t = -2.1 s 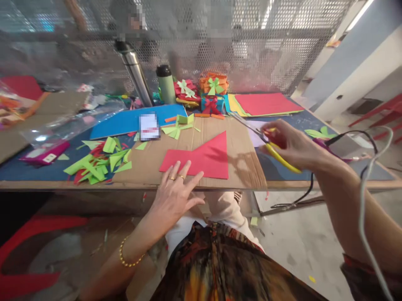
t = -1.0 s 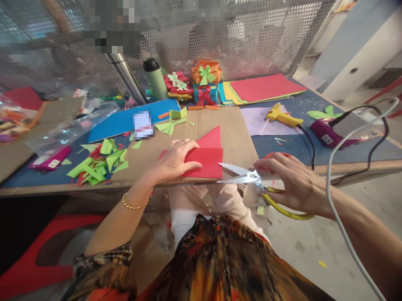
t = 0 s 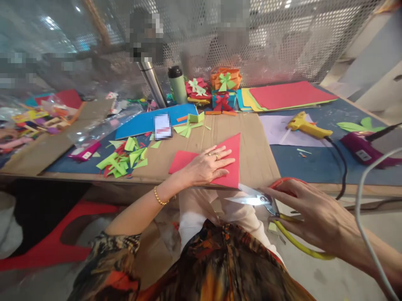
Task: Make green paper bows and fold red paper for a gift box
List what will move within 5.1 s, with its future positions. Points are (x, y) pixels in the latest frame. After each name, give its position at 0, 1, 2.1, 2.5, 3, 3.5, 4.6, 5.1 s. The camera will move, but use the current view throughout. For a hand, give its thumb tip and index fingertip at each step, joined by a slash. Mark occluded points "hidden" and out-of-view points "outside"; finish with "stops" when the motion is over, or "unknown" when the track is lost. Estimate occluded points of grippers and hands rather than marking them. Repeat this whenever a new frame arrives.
scissors with red and yellow handles: (276, 207) (261, 199) (258, 200) (248, 194) (255, 195) (268, 195) (255, 196) (248, 195)
red folded paper sheet: (215, 166) (213, 165) (213, 165) (213, 163) (214, 164) (227, 167) stops
left hand: (229, 173)/(234, 161) (229, 171)/(232, 155) (228, 166)/(233, 155) (227, 165)/(233, 154) (233, 167)/(234, 154) (232, 166)/(238, 154) (219, 171)/(230, 166) (219, 172)/(230, 165)
right hand: (276, 205)/(259, 192) (260, 201)/(248, 187) (256, 200)/(244, 187) (251, 193)/(236, 184) (259, 193)/(243, 183) (269, 195)/(257, 184) (258, 193)/(246, 190) (253, 192)/(243, 189)

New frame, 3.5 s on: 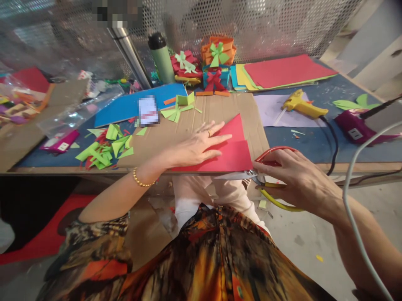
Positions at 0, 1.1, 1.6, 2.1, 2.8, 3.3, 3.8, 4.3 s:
scissors with red and yellow handles: (259, 178) (246, 180) (240, 179) (238, 180) (229, 178) (225, 178) (221, 178) (217, 177)
left hand: (224, 151)/(230, 139) (210, 158)/(221, 151) stops
right hand: (260, 178)/(249, 168) (249, 177)/(238, 175) (244, 177)/(234, 174) (241, 177)/(228, 172) (230, 178)/(221, 171) (226, 178)/(219, 173) (221, 178)/(213, 173) (220, 177)/(208, 173)

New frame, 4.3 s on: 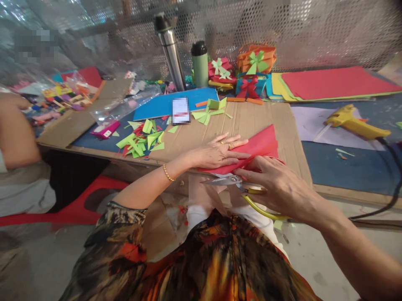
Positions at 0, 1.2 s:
scissors with red and yellow handles: (244, 184) (323, 166)
right hand: (247, 184)/(234, 178) (314, 171)/(310, 148)

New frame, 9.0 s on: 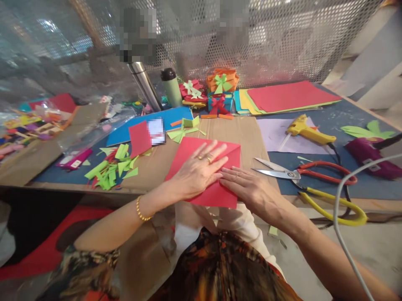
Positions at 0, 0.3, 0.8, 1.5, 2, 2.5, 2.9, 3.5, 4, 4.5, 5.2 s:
scissors with red and yellow handles: (305, 181) (305, 181) (305, 181) (305, 181) (305, 181) (295, 176) (272, 134) (239, 120) (247, 120) stops
red folded paper sheet: (207, 171) (209, 173) (211, 174) (212, 172) (203, 170) (206, 172) (205, 174) (205, 166) (224, 166) (223, 159) (226, 160)
left hand: (217, 171)/(223, 156) (225, 175)/(228, 156) (238, 173)/(224, 149) (187, 196)/(205, 188) (177, 186)/(185, 183) (176, 187)/(186, 185) (177, 189)/(187, 187) (182, 182)/(192, 182) (201, 186)/(206, 175) (201, 149)/(201, 135) (201, 150)/(202, 132)
right hand: (232, 190)/(215, 186) (234, 189)/(214, 183) (280, 193)/(257, 176) (244, 200)/(233, 191) (264, 186)/(248, 174) (278, 171)/(282, 172) (258, 130)/(261, 132) (232, 125)/(229, 123) (252, 174)/(247, 182) (248, 157)/(251, 146) (255, 162)/(261, 140)

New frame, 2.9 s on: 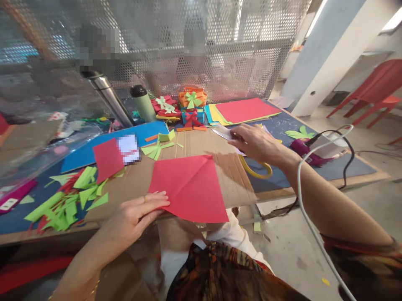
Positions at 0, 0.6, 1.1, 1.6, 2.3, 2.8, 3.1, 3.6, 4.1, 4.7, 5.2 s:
scissors with red and yellow handles: (240, 142) (213, 132) (220, 132) stops
red folded paper sheet: (187, 187) (186, 179) (204, 176) (203, 169) (206, 170) (205, 171) stops
left hand: (159, 209)/(170, 204) (164, 200)/(175, 198) (184, 200)/(189, 188) (181, 162)/(179, 149) (181, 163)/(180, 145) (179, 168)/(173, 161) (179, 169)/(174, 172) (178, 166)/(175, 169) (183, 169)/(178, 169) (185, 170)/(177, 175) (199, 190)/(177, 174)
right hand: (228, 140)/(231, 141) (206, 137)/(204, 135) (229, 180)/(226, 187) (224, 165)/(225, 153) (231, 168)/(233, 148) (230, 168)/(232, 149) (230, 169)/(231, 151) (230, 169)/(231, 152) (229, 169)/(230, 153) (228, 168)/(228, 155) (228, 168)/(228, 156)

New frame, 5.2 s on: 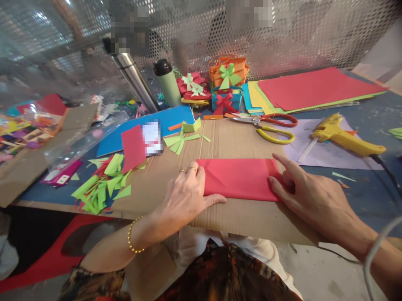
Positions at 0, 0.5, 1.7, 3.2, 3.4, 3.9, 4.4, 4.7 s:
left hand: (226, 200)/(201, 173) (227, 202)/(202, 177) (222, 204)/(216, 168) (263, 251)/(242, 179) (273, 269)/(249, 188) (218, 244)/(205, 191) (261, 243)/(240, 174) (257, 239)/(239, 176)
right hand: (271, 178)/(270, 159) (270, 179)/(271, 158) (236, 239)/(235, 195) (235, 202)/(229, 176) (237, 200)/(231, 171) (236, 202)/(233, 167) (231, 204)/(234, 165) (262, 216)/(263, 173)

